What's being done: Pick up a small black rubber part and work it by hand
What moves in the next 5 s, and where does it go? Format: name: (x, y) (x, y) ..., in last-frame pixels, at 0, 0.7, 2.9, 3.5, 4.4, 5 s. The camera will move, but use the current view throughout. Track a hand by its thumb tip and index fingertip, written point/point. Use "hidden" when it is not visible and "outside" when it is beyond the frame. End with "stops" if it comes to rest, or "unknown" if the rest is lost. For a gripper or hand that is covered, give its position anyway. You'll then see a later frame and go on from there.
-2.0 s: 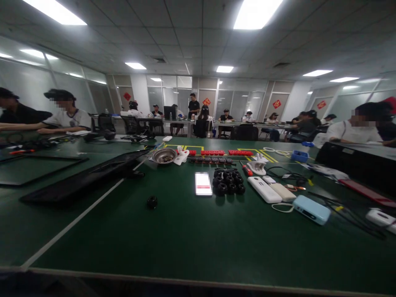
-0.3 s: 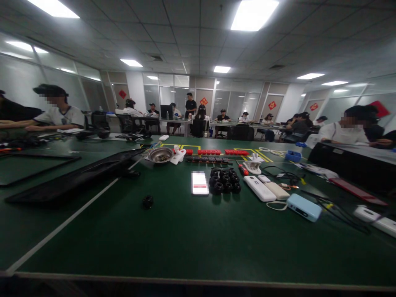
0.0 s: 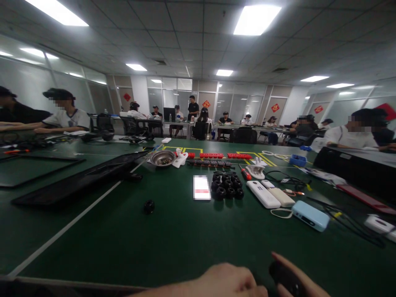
black round rubber part: (149, 206) (149, 206) (211, 221) (209, 212) (210, 212) (213, 214)
left hand: (255, 290)/(249, 291) (224, 271)/(225, 267) (206, 206)/(212, 229) (204, 200)/(208, 218) (206, 203)/(211, 215) (211, 211)/(220, 219)

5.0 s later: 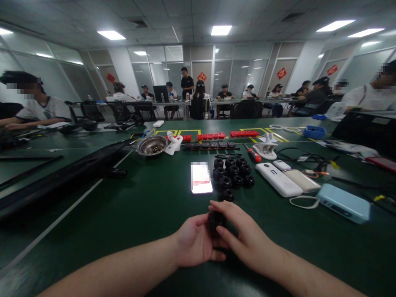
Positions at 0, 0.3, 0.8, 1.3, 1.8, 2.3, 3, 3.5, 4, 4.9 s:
black round rubber part: (216, 221) (217, 220) (213, 216) stops
left hand: (213, 214)/(226, 225) (212, 212)/(226, 221) (211, 209)/(217, 216) (215, 210)/(216, 214) (211, 212)/(216, 219) (214, 215)/(216, 217) (212, 208)/(216, 216) (212, 208)/(215, 216) (211, 207)/(215, 214) (219, 225)/(217, 210)
right hand: (222, 228)/(211, 206) (220, 229)/(216, 205) (216, 224)/(213, 211) (219, 221)/(217, 213) (218, 222)/(216, 217) (218, 225)/(218, 216) (221, 229)/(215, 210) (221, 225)/(215, 207) (220, 227)/(216, 217) (218, 217)/(222, 226)

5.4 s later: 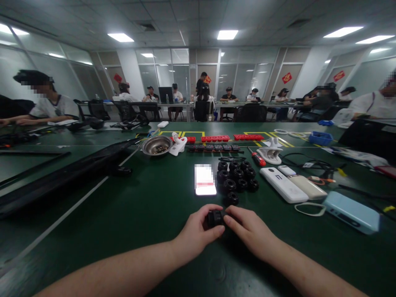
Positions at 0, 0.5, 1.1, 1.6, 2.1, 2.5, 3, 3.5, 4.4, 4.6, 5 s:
left hand: (224, 227)/(222, 210) (223, 228)/(222, 210) (224, 228)/(223, 212) (223, 225)/(221, 210) (219, 217)/(220, 210) (220, 218)/(220, 210) (220, 219)/(220, 210) (221, 222)/(221, 212) (220, 217)/(221, 213) (222, 221)/(222, 213) (220, 218)/(220, 211)
right hand: (224, 217)/(225, 224) (224, 218)/(227, 223) (224, 220)/(228, 229) (224, 219)/(229, 231) (223, 230)/(223, 226) (223, 227)/(224, 222) (223, 227)/(225, 229) (223, 226)/(226, 225) (224, 233)/(220, 213) (224, 218)/(229, 228) (224, 220)/(225, 222)

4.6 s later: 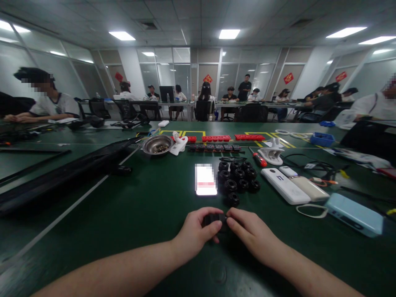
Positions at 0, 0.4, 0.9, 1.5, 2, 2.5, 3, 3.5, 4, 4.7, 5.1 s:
right hand: (225, 219)/(229, 229) (225, 221)/(226, 223) (225, 222)/(226, 223) (225, 220)/(229, 227) (224, 219)/(229, 227) (225, 223)/(228, 226) (225, 227)/(225, 221) (225, 227)/(225, 220) (226, 232)/(224, 217) (225, 221)/(230, 231) (224, 225)/(226, 226)

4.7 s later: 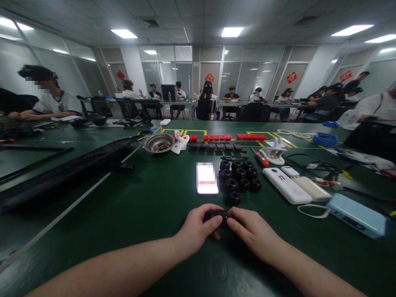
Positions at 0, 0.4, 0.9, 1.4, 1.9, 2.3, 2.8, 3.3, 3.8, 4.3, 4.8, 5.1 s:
right hand: (226, 219)/(231, 229) (226, 223)/(227, 224) (225, 223)/(229, 228) (226, 221)/(229, 227) (225, 223)/(228, 225) (225, 229)/(224, 218) (226, 231)/(224, 216) (226, 228)/(223, 215) (226, 229)/(222, 214) (226, 227)/(223, 217) (227, 228)/(224, 217) (227, 219)/(230, 227)

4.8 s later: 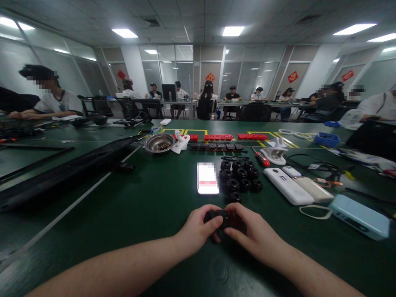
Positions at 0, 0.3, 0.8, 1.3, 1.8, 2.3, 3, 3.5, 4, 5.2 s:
black round rubber part: (217, 219) (218, 219) (218, 219) (218, 219) (217, 219) (217, 219) (216, 219) (217, 219) (217, 219) (212, 212)
left hand: (223, 217)/(224, 213) (225, 221)/(223, 213) (225, 221)/(224, 214) (225, 220)/(223, 214) (225, 221)/(223, 214) (224, 219)/(223, 213) (224, 218)/(223, 213) (223, 219)/(223, 213) (225, 221)/(223, 214) (218, 212)/(217, 206)
right hand: (228, 229)/(225, 218) (228, 220)/(230, 228) (227, 221)/(231, 229) (228, 221)/(231, 230) (228, 222)/(231, 228) (227, 221)/(230, 227) (227, 227)/(226, 222) (227, 223)/(229, 227) (227, 222)/(231, 230) (228, 218)/(222, 209)

